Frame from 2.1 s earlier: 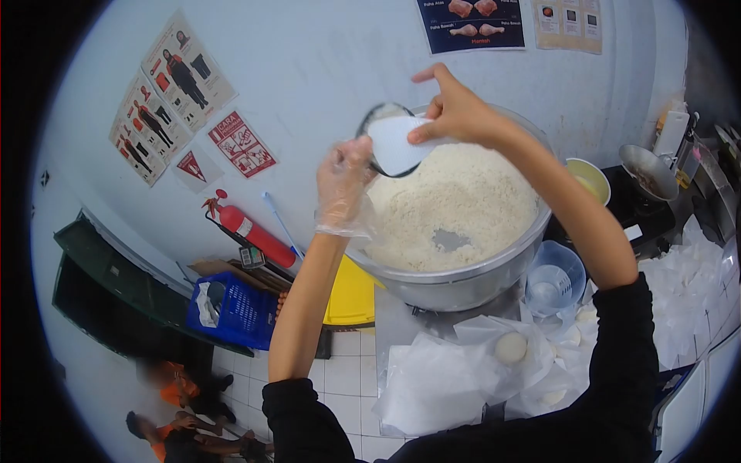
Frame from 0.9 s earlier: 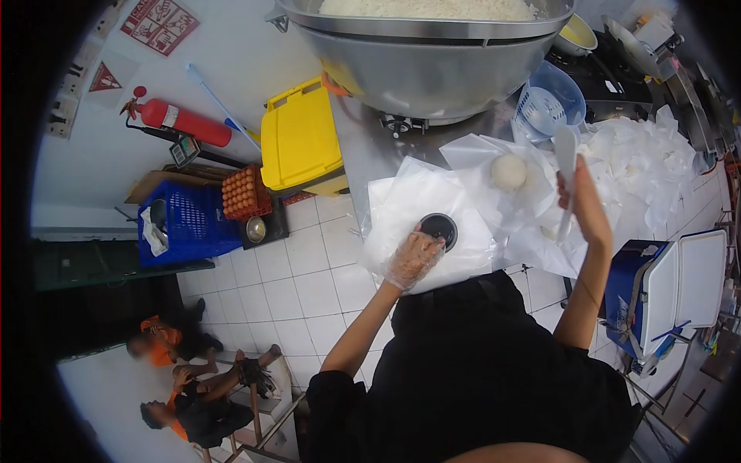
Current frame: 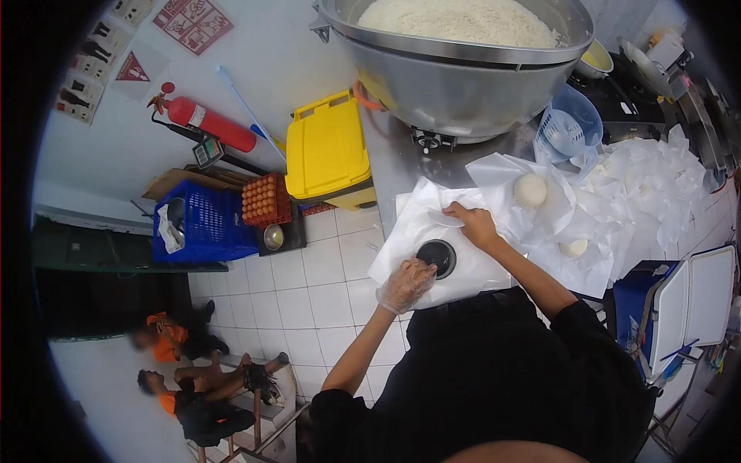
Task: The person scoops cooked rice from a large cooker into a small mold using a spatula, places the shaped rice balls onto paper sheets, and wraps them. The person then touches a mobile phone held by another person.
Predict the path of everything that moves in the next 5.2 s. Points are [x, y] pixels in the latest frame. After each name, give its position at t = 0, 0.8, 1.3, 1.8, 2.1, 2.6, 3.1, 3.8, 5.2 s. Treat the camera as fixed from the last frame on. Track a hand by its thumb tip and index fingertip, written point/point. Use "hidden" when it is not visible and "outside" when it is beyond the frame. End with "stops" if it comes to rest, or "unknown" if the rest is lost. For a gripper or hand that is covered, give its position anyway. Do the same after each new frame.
small black rice mold: [435, 258] [338, 248] [335, 233] [374, 187] [379, 178] [380, 186] [383, 190] [340, 213] [399, 176]
white plastic rice spatula: [448, 219] [431, 181] [438, 194] [446, 189] [431, 193] [575, 148] [568, 126] [454, 172] [440, 198]
left hand: [428, 282]/[435, 267] [326, 271]/[335, 260] [324, 256]/[332, 246] [352, 201]/[373, 199] [358, 190]/[378, 191] [365, 203]/[383, 199] [369, 210]/[381, 201] [330, 235]/[347, 227] [387, 184]/[399, 185]
right hand: [458, 221]/[451, 210] [431, 199]/[440, 185] [439, 206]/[445, 196] [450, 200]/[450, 189] [448, 193]/[436, 187] [567, 152]/[567, 133] [577, 147]/[573, 136] [463, 187]/[462, 181] [450, 218]/[447, 208]

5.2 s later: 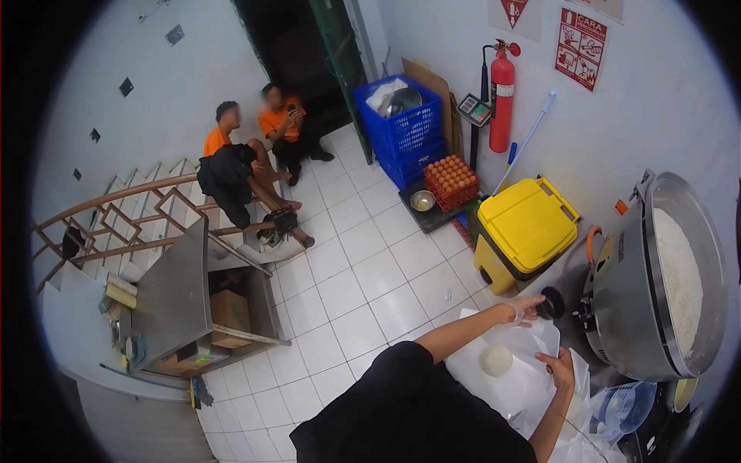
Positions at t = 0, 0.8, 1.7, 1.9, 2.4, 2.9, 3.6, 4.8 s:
small black rice mold: [550, 303] [560, 305] [554, 323] [552, 322] [565, 241] [695, 272] [679, 306] [687, 333]
white plastic rice spatula: [549, 343] [571, 392] [511, 432] [530, 446] outside [645, 455] hidden hidden
molded rice ball: [496, 360] [496, 360] [499, 400] [513, 416] [527, 441] stops
white paper sheet: [504, 365] [519, 377] [507, 406] [523, 428] [546, 447] stops
left hand: [543, 297]/[541, 306] [546, 301]/[549, 306] [546, 326]/[540, 313] [545, 323]/[538, 312] [553, 245]/[560, 232] [683, 273]/[699, 261] [672, 311]/[674, 292] [693, 328]/[686, 319]
right hand: [537, 358]/[542, 352] [559, 386]/[555, 390] [508, 443]/[520, 441] [527, 458]/[539, 456] outside [643, 445]/[648, 441] [655, 445]/[656, 445] [652, 457]/[656, 455]

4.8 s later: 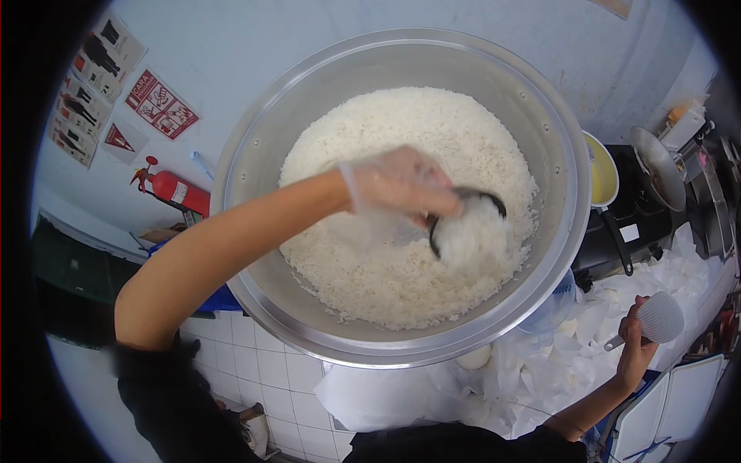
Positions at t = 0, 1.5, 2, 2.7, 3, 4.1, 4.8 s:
small black rice mold: [465, 220] [423, 273] [301, 207] [321, 181] [268, 136] [276, 147] [221, 125]
white plastic rice spatula: [654, 321] [661, 313] [423, 263] [325, 164] [390, 54] [303, 138] [314, 58]
molded rice ball: hidden [434, 291] [327, 195] [345, 199] [293, 124] [291, 129] [247, 112]
left hand: [460, 215]/[446, 199] [396, 296]/[411, 258] [252, 165]/[321, 159] [280, 160]/[299, 142] [213, 129]/[252, 116] [224, 161]/[248, 133] [160, 135]/[226, 103]
right hand: [631, 320]/[639, 299] [643, 324]/[646, 289] [452, 264]/[445, 174] [336, 134]/[312, 64] [428, 43]/outside [313, 146]/[310, 45] [326, 55]/outside

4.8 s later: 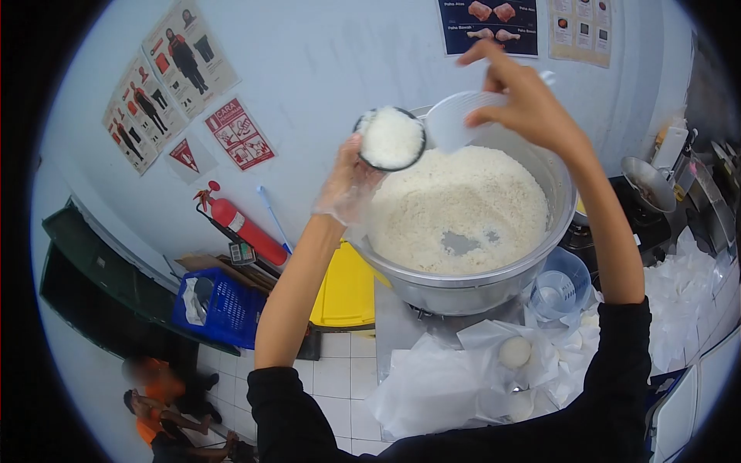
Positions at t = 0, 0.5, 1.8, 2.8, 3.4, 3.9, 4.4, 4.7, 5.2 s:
small black rice mold: [390, 139] [341, 349] [427, 405] [412, 354] [405, 355] [322, 302] [479, 174] [517, 181] [529, 197]
white plastic rice spatula: [469, 117] hidden [438, 370] [457, 349] [498, 338] [574, 340] [622, 296] [635, 293] [640, 291]
molded rice ball: [390, 139] [340, 346] hidden [434, 398] [462, 366] [489, 345] stops
white paper sheet: [431, 388] [431, 388] [431, 388] [441, 395] [466, 366] [489, 347] stops
left hand: [359, 130]/[383, 130] [316, 356]/[330, 330] [416, 420]/[425, 416] [404, 365]/[395, 356] [403, 367]/[387, 359] [307, 320]/[315, 298] [477, 191]/[467, 162] [515, 196]/[505, 179] [518, 209]/[521, 192]
right hand: [471, 117]/[464, 67] [530, 210]/[559, 164] [445, 374]/[442, 365] [464, 362]/[465, 357] [500, 353]/[506, 342] [556, 343]/[568, 340] [607, 291]/[609, 290] [622, 288]/[625, 283] [627, 283]/[631, 279]

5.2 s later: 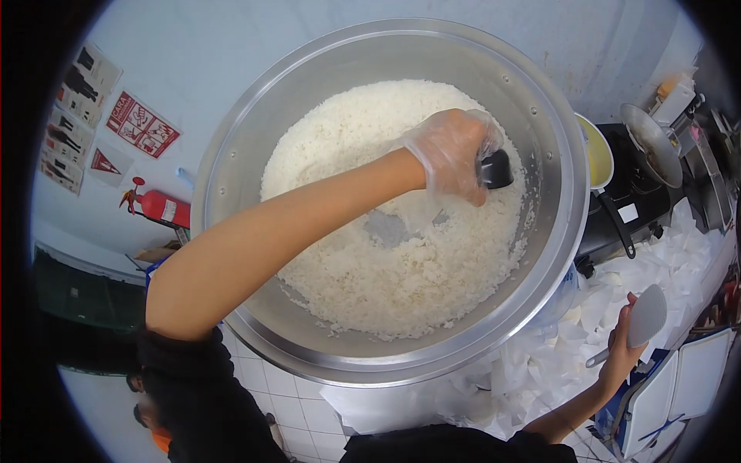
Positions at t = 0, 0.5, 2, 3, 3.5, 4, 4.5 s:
small black rice mold: [494, 169] [487, 202] [300, 251] [255, 203] [269, 185] [263, 155] [287, 159]
white plastic rice spatula: [640, 322] [642, 320] [632, 261] [291, 196] [315, 168] [393, 89] [280, 189]
molded rice ball: hidden hidden [308, 256] [266, 196] [278, 168] [263, 155] [284, 144]
left hand: [474, 190]/[480, 159] [462, 229]/[472, 194] [258, 242]/[296, 213] [241, 244]/[250, 164] [257, 232]/[260, 161] [216, 159]/[243, 145] [261, 129]/[276, 133]
right hand: [627, 309]/[631, 297] [630, 308]/[634, 298] [647, 267]/[643, 209] [314, 198]/[285, 71] [332, 163]/[316, 43] [421, 97]/outside [321, 145]/[210, 86]

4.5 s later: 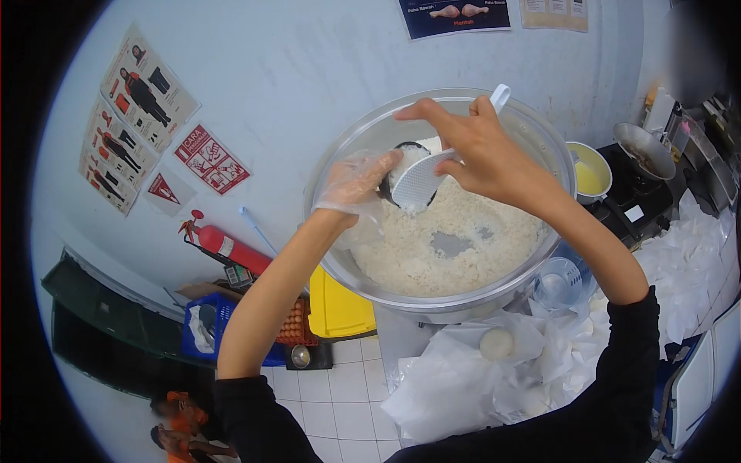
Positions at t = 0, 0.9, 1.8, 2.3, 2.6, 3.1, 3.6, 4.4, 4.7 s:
small black rice mold: [406, 175] [390, 199] [440, 403] [443, 402] [409, 394] [427, 402] [425, 403] [388, 349] [401, 360]
white plastic rice spatula: [428, 176] [403, 192] [543, 373] [538, 380] [509, 386] [462, 372] [433, 370] [432, 374] [431, 376]
molded rice ball: [405, 166] [386, 209] hidden hidden hidden hidden hidden [427, 400] [427, 400]
white paper sheet: [438, 391] [438, 391] [438, 391] [438, 405] [410, 392] [425, 400] [427, 398] [429, 406] [432, 405]
left hand: [398, 153]/[394, 161] [349, 190]/[353, 174] [442, 417]/[442, 411] [458, 417]/[429, 390] [422, 406]/[399, 382] [437, 418]/[420, 387] [436, 414]/[413, 388] [366, 346]/[396, 343] [384, 351]/[408, 351]
right hand: [443, 159]/[405, 121] [418, 203]/[418, 130] [537, 391]/[557, 355] [537, 391]/[548, 374] [509, 396]/[520, 382] [454, 387]/[465, 370] [450, 369]/[445, 361] [441, 390]/[442, 376] [440, 391]/[443, 379]

